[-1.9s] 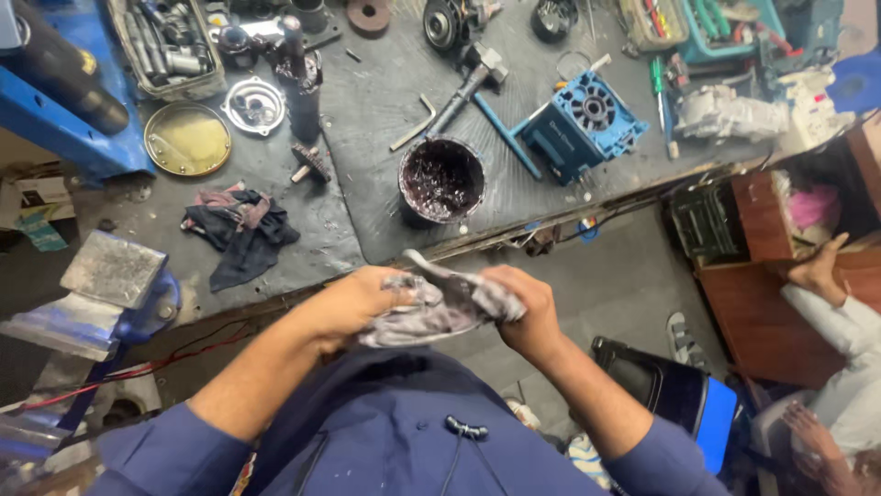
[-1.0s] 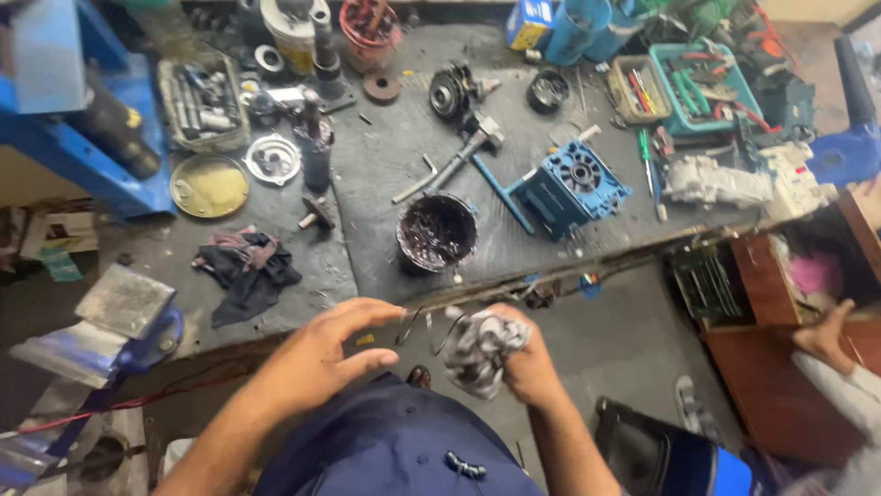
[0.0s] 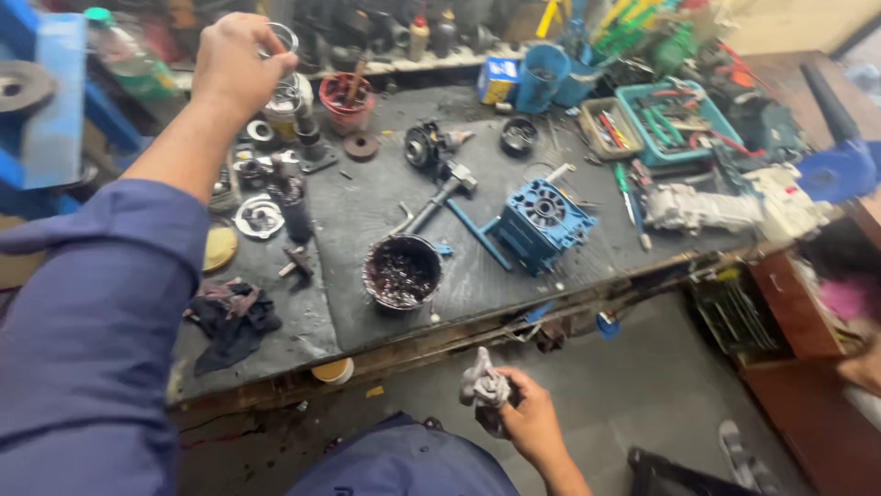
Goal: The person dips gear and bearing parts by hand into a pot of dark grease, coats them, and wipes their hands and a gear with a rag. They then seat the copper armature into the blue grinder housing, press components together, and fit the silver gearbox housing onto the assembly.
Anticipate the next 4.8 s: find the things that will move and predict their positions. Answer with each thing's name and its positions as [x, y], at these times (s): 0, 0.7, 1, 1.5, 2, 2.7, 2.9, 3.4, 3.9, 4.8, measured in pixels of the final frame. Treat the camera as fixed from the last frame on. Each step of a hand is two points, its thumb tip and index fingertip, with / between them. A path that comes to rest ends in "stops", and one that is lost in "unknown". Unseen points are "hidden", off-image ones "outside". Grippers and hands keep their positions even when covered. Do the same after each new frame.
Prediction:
pale floral-patterned rag: [486, 390] [434, 388] [388, 360] [456, 357] [467, 357] [405, 470] [443, 392] [479, 359] [590, 363] [363, 397]
metal coil spring: [320, 204] [294, 90] [294, 90] [294, 90] [294, 90] [294, 90] [294, 90] [294, 90] hidden hidden
right hand: [488, 393]/[488, 373] [445, 407]/[439, 368] [464, 402]/[454, 368] [478, 359]/[484, 336] [566, 376]/[469, 341] outside/[483, 420] [610, 389]/[516, 300] [602, 364]/[489, 305] [584, 305]/[576, 254] [376, 383]/[377, 330]

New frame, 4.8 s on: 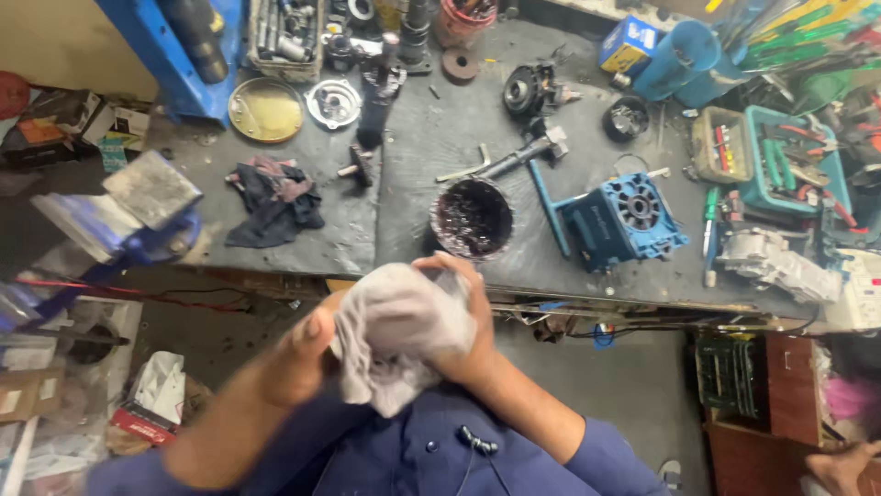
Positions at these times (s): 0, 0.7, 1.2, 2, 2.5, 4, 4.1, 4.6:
pale floral-patterned rag: [396, 331] [168, 150] [247, 214] [321, 201] [338, 209] [405, 250] [408, 245] [398, 246]
pot of dark grease: [471, 218] [471, 218] [477, 212] [467, 112] stops
steel gear with shaft: [359, 167] [359, 167] [359, 167] [359, 167] hidden [409, 242] stops
left hand: [332, 318]/[415, 294] [200, 156]/[215, 135] [269, 177]/[293, 174] [344, 193]/[343, 202] [354, 194]/[353, 174] [383, 248]/[392, 232] [385, 254]/[394, 230] [379, 256]/[396, 244]
right hand: [404, 319]/[427, 267] [405, 282]/[432, 273] [437, 240]/[478, 228] [378, 253]/[405, 217] [382, 297]/[377, 284] [442, 275]/[411, 268] [453, 277]/[412, 272] [471, 288]/[424, 312]

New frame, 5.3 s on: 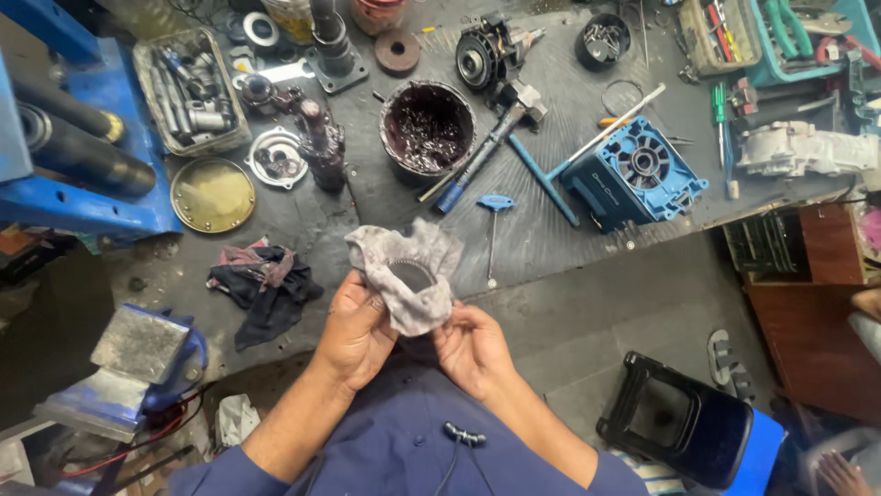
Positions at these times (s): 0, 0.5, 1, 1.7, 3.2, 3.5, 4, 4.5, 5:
pale floral-patterned rag: [407, 271] [447, 249] [467, 275] [481, 251] [362, 276] [357, 277] [332, 278] [115, 363] [12, 455]
steel gear with shaft: [410, 274] [426, 270] hidden hidden [362, 270] [352, 280] [362, 284] [349, 225] [328, 217]
left hand: [385, 291]/[386, 263] [397, 276]/[398, 254] [442, 282]/[446, 273] [461, 254]/[457, 243] [348, 295]/[352, 274] [320, 292]/[333, 268] [335, 293]/[336, 280] [135, 412]/[126, 379] [17, 421]/[6, 338]
right hand: [459, 301]/[455, 294] [453, 285]/[428, 280] [470, 309]/[466, 291] [500, 258]/[495, 247] [379, 314]/[385, 297] [398, 289]/[392, 289] [380, 285]/[373, 271] [359, 232]/[357, 216] [342, 227]/[355, 213]

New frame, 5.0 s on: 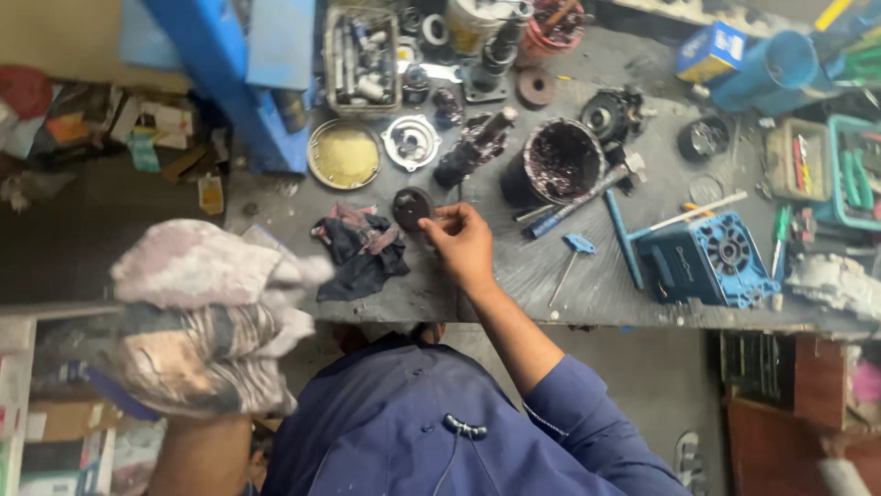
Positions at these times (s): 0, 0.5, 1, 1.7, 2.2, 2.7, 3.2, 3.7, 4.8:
pale floral-patterned rag: [213, 314] [419, 248] [431, 228] [447, 364] stops
blue motor housing: [708, 260] [708, 260] [708, 260] [682, 254] [730, 284] [718, 269] [716, 263] [734, 286] [734, 286]
navy and pink rag: [358, 249] [358, 249] [358, 249] [358, 249] [358, 249] [358, 249] [349, 241] [456, 315] [630, 448]
left hand: [214, 286]/[228, 213] [373, 269]/[389, 240] [387, 237]/[388, 218] [509, 281]/[510, 263] [630, 340]/[619, 280] [490, 268]/[480, 249] [346, 207]/[321, 205] [391, 267]/[400, 252] [552, 308]/[571, 297]
right hand: [423, 221]/[436, 213] [482, 276]/[445, 241] [482, 323]/[520, 267] [662, 275]/[734, 210] [758, 306]/[723, 256] [698, 300]/[761, 240] [680, 277]/[734, 225] [570, 338]/[605, 268] [626, 379]/[607, 330]

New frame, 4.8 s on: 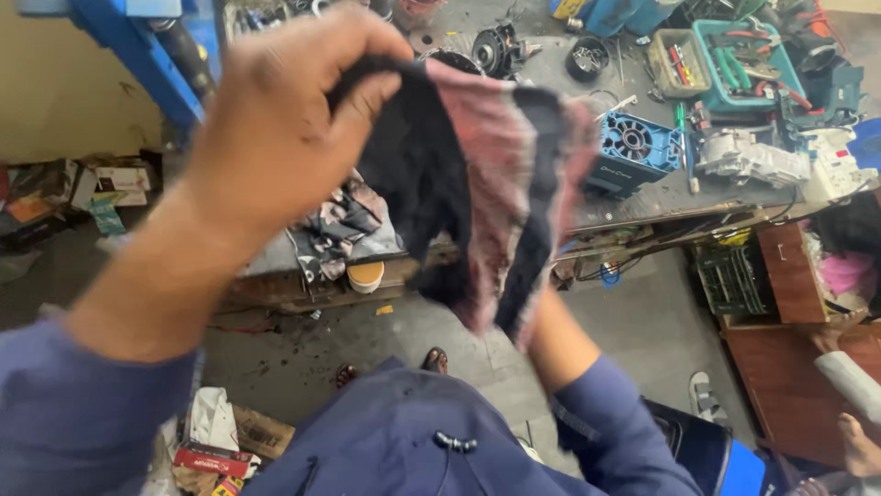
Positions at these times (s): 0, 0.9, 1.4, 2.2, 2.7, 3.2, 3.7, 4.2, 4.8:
pale floral-patterned rag: [337, 231] [337, 231] [337, 231] [337, 231] [337, 231] [337, 231] [337, 231] [337, 231] [442, 281]
navy and pink rag: [475, 193] [446, 298] [501, 268] [427, 223] [492, 236] [421, 273] [421, 226] [246, 149] [254, 186]
left hand: [379, 91]/[382, 67] [446, 269]/[462, 284] [494, 313]/[492, 268] [412, 171]/[423, 207] [514, 303]/[508, 244] [454, 317]/[462, 302] [437, 259]/[421, 212] [320, 176]/[305, 154] [422, 251]/[431, 253]
right hand: [494, 184]/[475, 155] [531, 283]/[530, 215] [504, 228]/[481, 229] [522, 271]/[408, 257] [513, 222]/[497, 202] [442, 285]/[419, 255] [507, 259]/[433, 233] [483, 290]/[417, 260] [466, 315]/[454, 252]

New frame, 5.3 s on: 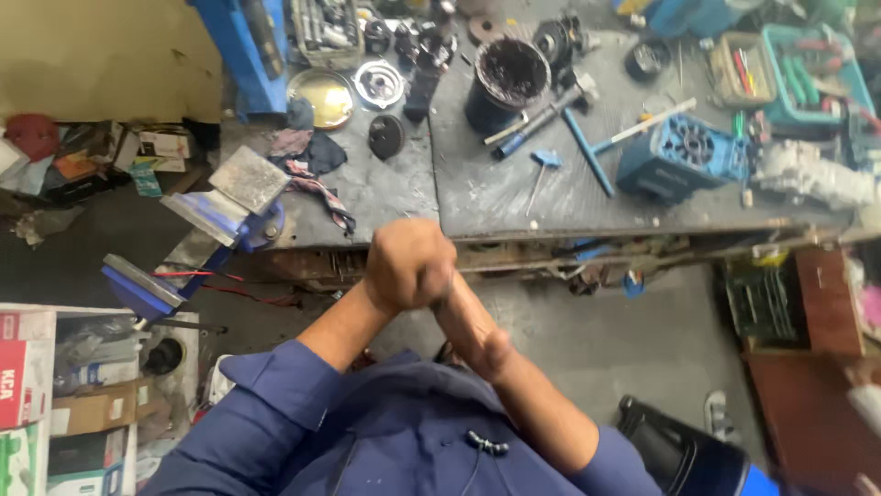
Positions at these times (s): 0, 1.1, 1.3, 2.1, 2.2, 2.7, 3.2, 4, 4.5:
pale floral-patterned rag: hidden [510, 284] [495, 283] [448, 336] [430, 311] [526, 264] [511, 251] [423, 170] [423, 170]
left hand: [459, 259]/[452, 248] [524, 285]/[553, 213] [516, 282]/[504, 247] [410, 213]/[438, 302] [381, 202]/[430, 283] [517, 327]/[516, 242] [488, 257]/[496, 236] [517, 206]/[517, 191] [532, 207]/[534, 192]
right hand: [515, 333]/[427, 271] [547, 252]/[470, 219] [590, 274]/[466, 224] [460, 310]/[541, 198] [482, 284]/[546, 202] [558, 235]/[516, 209] [595, 287]/[549, 260] [699, 197]/[705, 179] [706, 199]/[709, 181]

